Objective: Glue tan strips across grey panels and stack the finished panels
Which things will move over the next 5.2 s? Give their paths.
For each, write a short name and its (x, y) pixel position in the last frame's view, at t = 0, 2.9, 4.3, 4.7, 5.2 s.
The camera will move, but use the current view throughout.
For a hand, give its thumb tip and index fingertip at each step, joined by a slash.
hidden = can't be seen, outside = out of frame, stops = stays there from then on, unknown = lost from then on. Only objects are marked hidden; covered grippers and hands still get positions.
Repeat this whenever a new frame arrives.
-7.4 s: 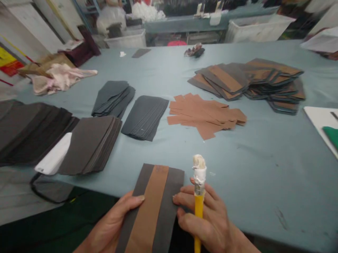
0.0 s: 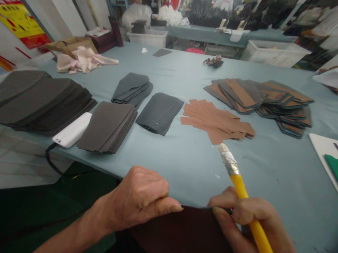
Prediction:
yellow-handled glue brush: hidden (250, 191) (236, 185) (242, 174) (204, 144)
grey panel with red-brown leather face: (182, 228) (182, 188) (192, 173) (199, 171) (188, 169)
left hand: (181, 205)/(156, 210) (168, 174)/(176, 172) (184, 164)/(186, 160) (189, 167)/(182, 177) (173, 187)/(172, 181)

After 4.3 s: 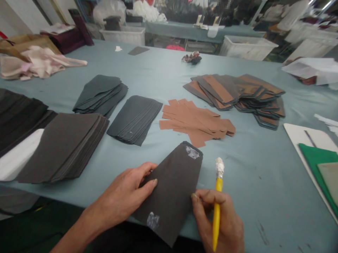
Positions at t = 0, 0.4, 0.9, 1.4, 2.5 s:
yellow-handled glue brush: (218, 200) (222, 189) (181, 154) (171, 152) (180, 194)
grey panel with red-brown leather face: (172, 190) (177, 188) (169, 186) (164, 185) (165, 182)
left hand: (160, 182)/(165, 174) (166, 186)/(161, 196) (146, 216)/(152, 201) (108, 192)/(114, 188) (96, 227)/(108, 217)
right hand: (197, 196)/(203, 206) (204, 181)/(209, 189) (179, 162)/(176, 168) (165, 160)/(166, 165) (163, 199)/(168, 197)

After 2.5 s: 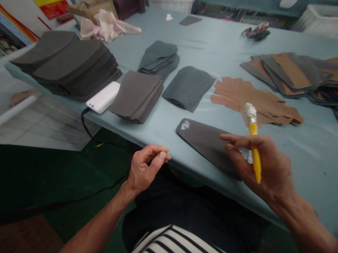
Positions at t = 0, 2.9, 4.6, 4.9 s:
yellow-handled glue brush: (254, 143) (330, 186) hidden hidden
right hand: (228, 146)/(235, 146) (284, 172)/(306, 182) unknown

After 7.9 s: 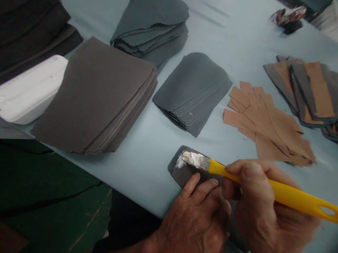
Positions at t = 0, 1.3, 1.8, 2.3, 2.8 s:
yellow-handled glue brush: (254, 184) outside outside outside outside
left hand: (235, 226)/(231, 207) (227, 218)/(234, 204) (223, 214)/(231, 204) stops
right hand: (245, 160)/(228, 175) outside/(324, 213) outside outside/(321, 252) outside

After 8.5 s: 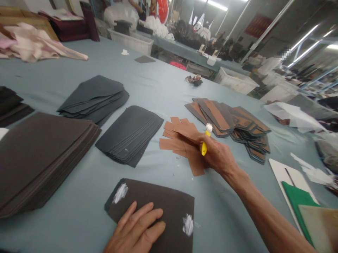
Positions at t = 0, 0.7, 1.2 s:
yellow-handled glue brush: (206, 141) (235, 245) outside
tan strip: (191, 134) (181, 225) outside
left hand: (153, 243)/(162, 227) outside/(169, 213) outside
right hand: (206, 147)/(199, 143) (207, 243)/outside outside

